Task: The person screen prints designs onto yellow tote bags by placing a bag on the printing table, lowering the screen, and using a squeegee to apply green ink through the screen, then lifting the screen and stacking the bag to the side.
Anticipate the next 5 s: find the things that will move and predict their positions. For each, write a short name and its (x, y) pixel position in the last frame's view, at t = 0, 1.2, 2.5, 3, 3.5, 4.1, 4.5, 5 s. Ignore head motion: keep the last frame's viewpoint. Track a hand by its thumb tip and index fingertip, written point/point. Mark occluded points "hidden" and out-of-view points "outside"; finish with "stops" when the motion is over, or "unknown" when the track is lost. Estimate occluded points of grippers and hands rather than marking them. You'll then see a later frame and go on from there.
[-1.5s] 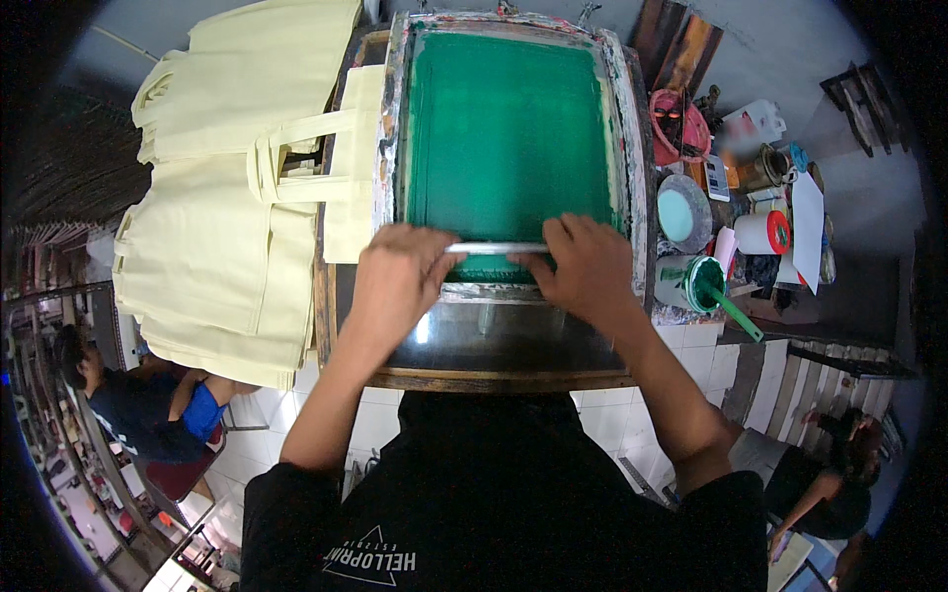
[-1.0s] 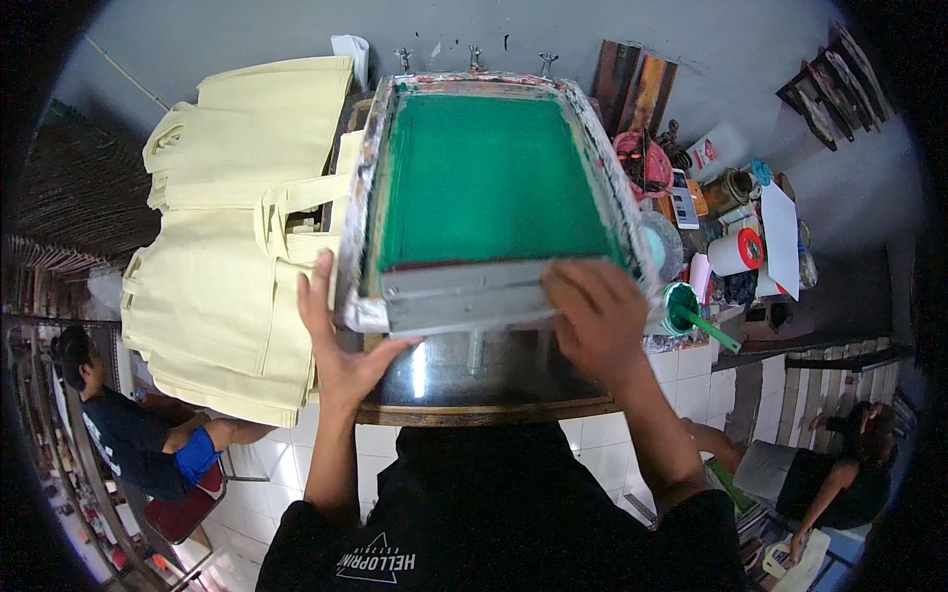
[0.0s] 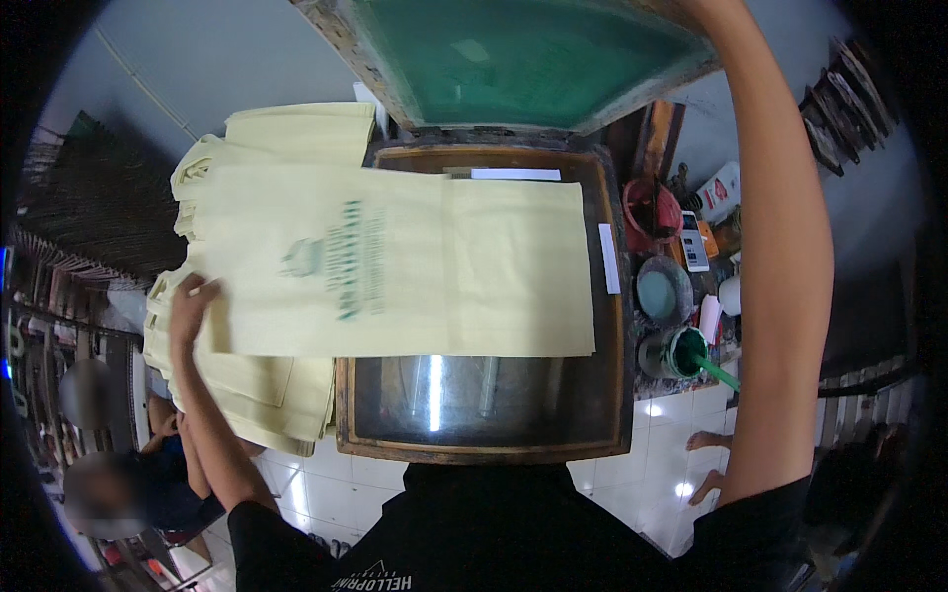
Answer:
green screen printing frame: (518, 52) (485, 51) (488, 60) (526, 228) (497, 254) stops
metal squeegee: hidden hidden hidden (516, 252) (488, 334) (490, 181) (481, 152) (484, 193)
yellow tote bag: (329, 259) (181, 392) hidden hidden hidden hidden hidden hidden
yellow tote bag: (511, 266) (504, 267) (482, 265) (432, 266) (371, 267) stops
left hand: (216, 279)/(210, 283) (580, 189)/(580, 179) (598, 243)/(573, 190) (481, 355)/(497, 351) (491, 389)/(493, 409) (486, 400)/(494, 404) (484, 367)/(500, 369) (460, 196)/(455, 186)
right hand: outside outside outside (562, 274)/(570, 252) (530, 342)/(538, 331) (514, 193)/(519, 178) (490, 157)/(515, 146) (496, 203)/(529, 193)

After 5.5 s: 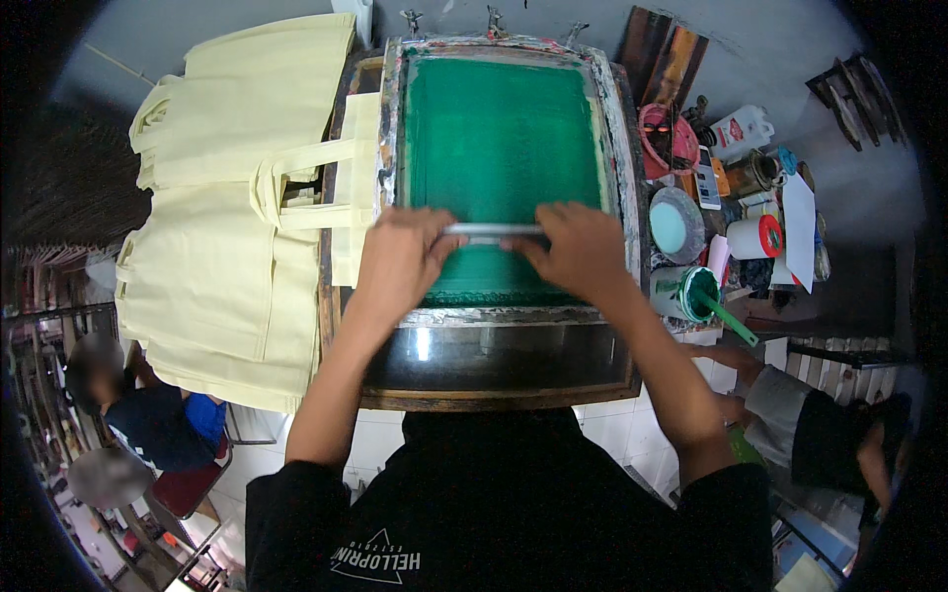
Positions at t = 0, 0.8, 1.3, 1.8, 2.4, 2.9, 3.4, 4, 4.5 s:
green screen printing frame: (504, 170) (517, 112) outside outside outside outside outside (504, 167) (508, 171)
metal squeegee: (493, 232) (521, 148) outside hidden hidden hidden hidden (503, 250) (495, 297)
yellow tote bag: (355, 185) (355, 185) (489, 169) (254, 231) (160, 442) (160, 442) (160, 442) hidden hidden
yellow tote bag: hidden hidden (594, 289) (594, 289) (492, 181) (494, 186) (481, 184) (362, 171) (362, 171)
left hand: (460, 240)/(450, 227) (396, 270)/(243, 182) (377, 218)/(346, 197) (138, 257)/(127, 256) (600, 166)/(579, 114) (611, 171)/(580, 114) (615, 163)/(579, 100) (487, 324)/(495, 335) (491, 333)/(494, 345)
right hand: (509, 245)/(550, 230) (628, 182)/(644, 158) unknown

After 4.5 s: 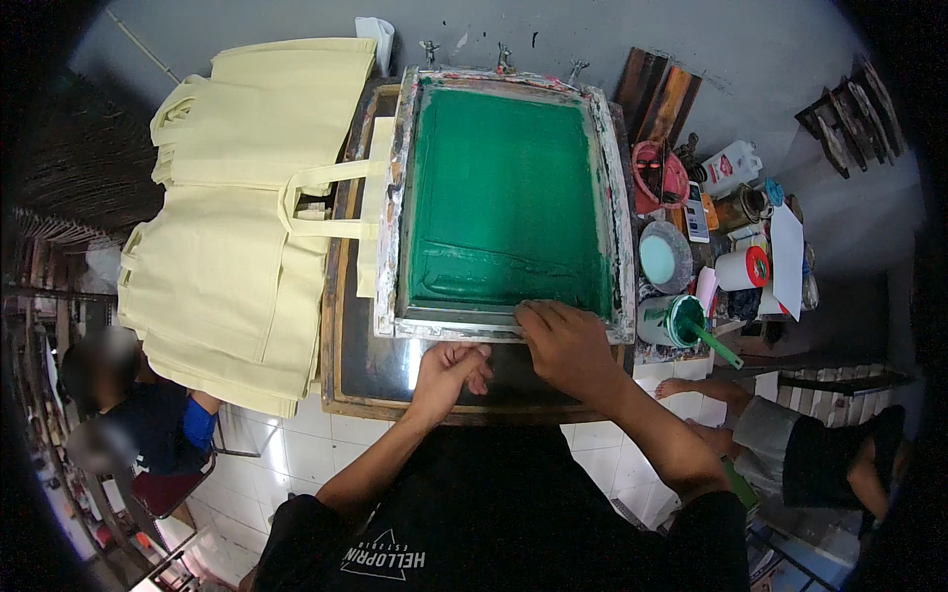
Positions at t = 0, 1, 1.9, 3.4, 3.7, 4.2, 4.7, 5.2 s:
green screen printing frame: (507, 200) (502, 199) (502, 199) outside outside outside outside outside
metal squeegee: (489, 314) (487, 107) (486, 298) hidden outside outside hidden hidden
yellow tote bag: (372, 207) (372, 207) (372, 207) (381, 204) (192, 275) (61, 356) stops
yellow tote bag: hidden hidden hidden hidden hidden (201, 287) (201, 278) (178, 259)
left hand: (483, 350)/(486, 362) (471, 137)/(468, 121) (450, 309)/(446, 284) (247, 215)/(241, 218) (124, 254)/(109, 245) (302, 239)/(272, 211) (274, 234)/(270, 228) (189, 206)/(180, 211)
right hand: (527, 326)/(523, 311) (502, 119)/(537, 115) (512, 305)/(544, 294) outside unknown

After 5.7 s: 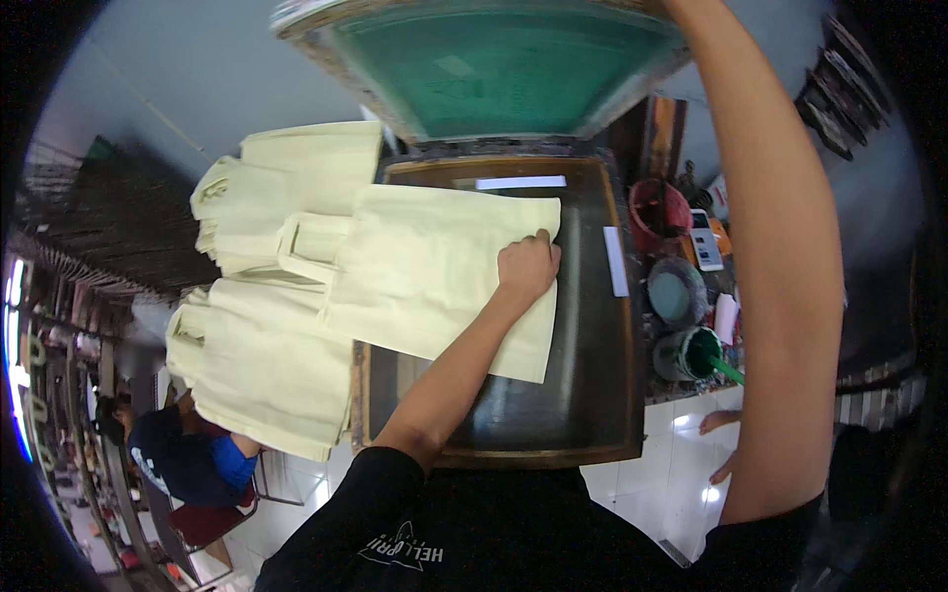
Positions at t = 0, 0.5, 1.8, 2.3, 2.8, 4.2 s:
green screen printing frame: (496, 67) (492, 66) (476, 73) (484, 78) (488, 81) (511, 258)
yellow tote bag: (441, 278) (486, 280) (493, 279) (492, 278) (492, 277) (376, 286)
left hand: (551, 246)/(538, 247) (600, 228)/(567, 217) (601, 258)/(583, 207) unknown
right hand: outside outside outside outside outside (526, 369)/(536, 359)

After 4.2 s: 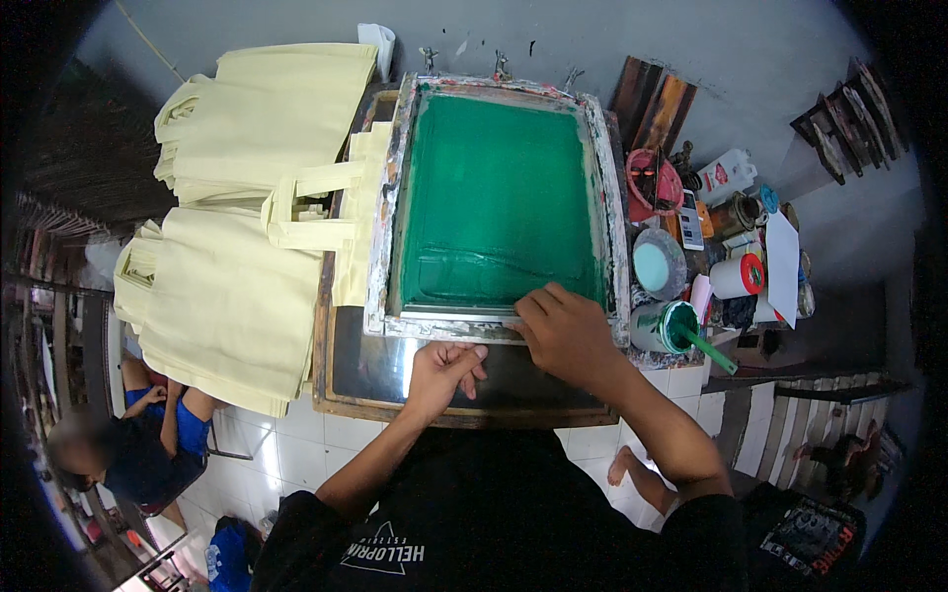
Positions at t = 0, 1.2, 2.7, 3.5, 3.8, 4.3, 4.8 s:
green screen printing frame: (499, 204) (498, 213) (487, 139) (533, 10) (521, 14) (522, 10) (514, 10)
metal squeegee: (486, 312) (484, 126) (530, 91) hidden hidden hidden hidden
yellow tote bag: (358, 215) (358, 215) (358, 215) (478, 187) (261, 230) (316, 166) (316, 166)
yellow tote bag: hidden hidden (504, 295) (504, 295) (504, 295) (486, 220) (482, 222)
left hand: (482, 349)/(482, 364) (459, 124)/(451, 118) (386, 230)/(330, 183) (318, 199)/(306, 196) (147, 242)/(134, 228) (547, 158)/(549, 138) (560, 158)/(558, 145)
right hand: (516, 320)/(528, 311) (497, 138)/(534, 131) (611, 148)/(633, 125) outside outside outside outside

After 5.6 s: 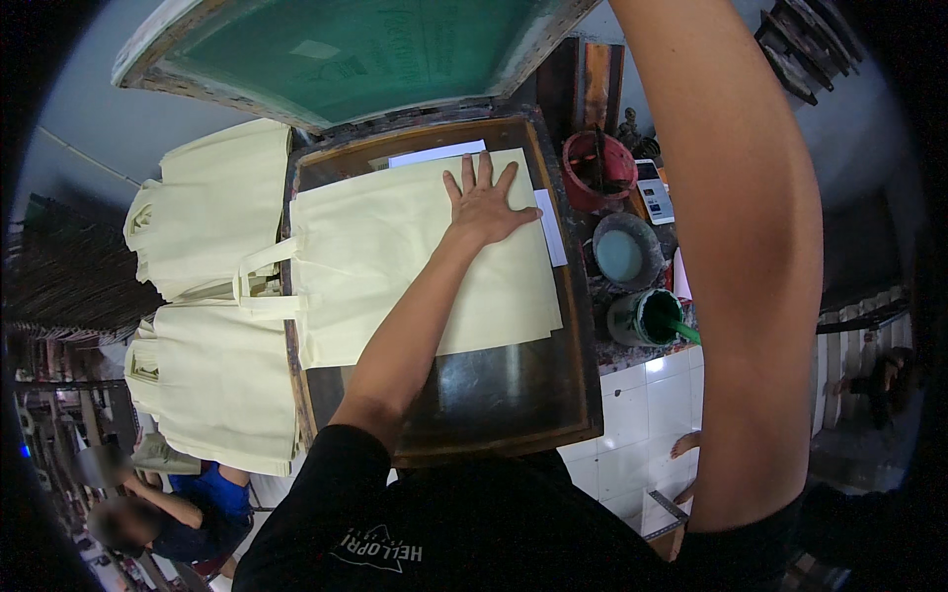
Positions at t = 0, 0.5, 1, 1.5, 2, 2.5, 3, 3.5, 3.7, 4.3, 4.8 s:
green screen printing frame: (363, 52) (370, 48) (405, 120) (426, 247) (423, 246) (416, 248) (416, 248) (416, 248) (416, 248) (389, 235) (367, 77)
metal squeegee: hidden hidden (313, 48) (420, 309) (422, 315) (396, 138) (391, 170) (408, 278) (422, 345) (393, 318) outside
yellow tote bag: (422, 259) (426, 256) (304, 284) (304, 284) (304, 284) (304, 284) (304, 284) (304, 284) (304, 284) (304, 284) (427, 224)
left hand: (539, 215)/(507, 162) (541, 212)/(500, 159) (454, 232)/(438, 183) (436, 387)/(445, 391) (437, 391)/(445, 400) (421, 407)/(443, 402) (360, 177)/(355, 166) (373, 288)/(367, 274) (383, 355)/(378, 341) (336, 380)/(219, 342) (332, 293)/(307, 270)
right hand: outside outside (359, 62)/(396, 46) (458, 319)/(463, 308) (453, 312)/(458, 304) (417, 144)/(432, 128) (412, 177)/(449, 160) (432, 286)/(470, 265) (449, 344)/(480, 326) (484, 321)/(472, 290) outside

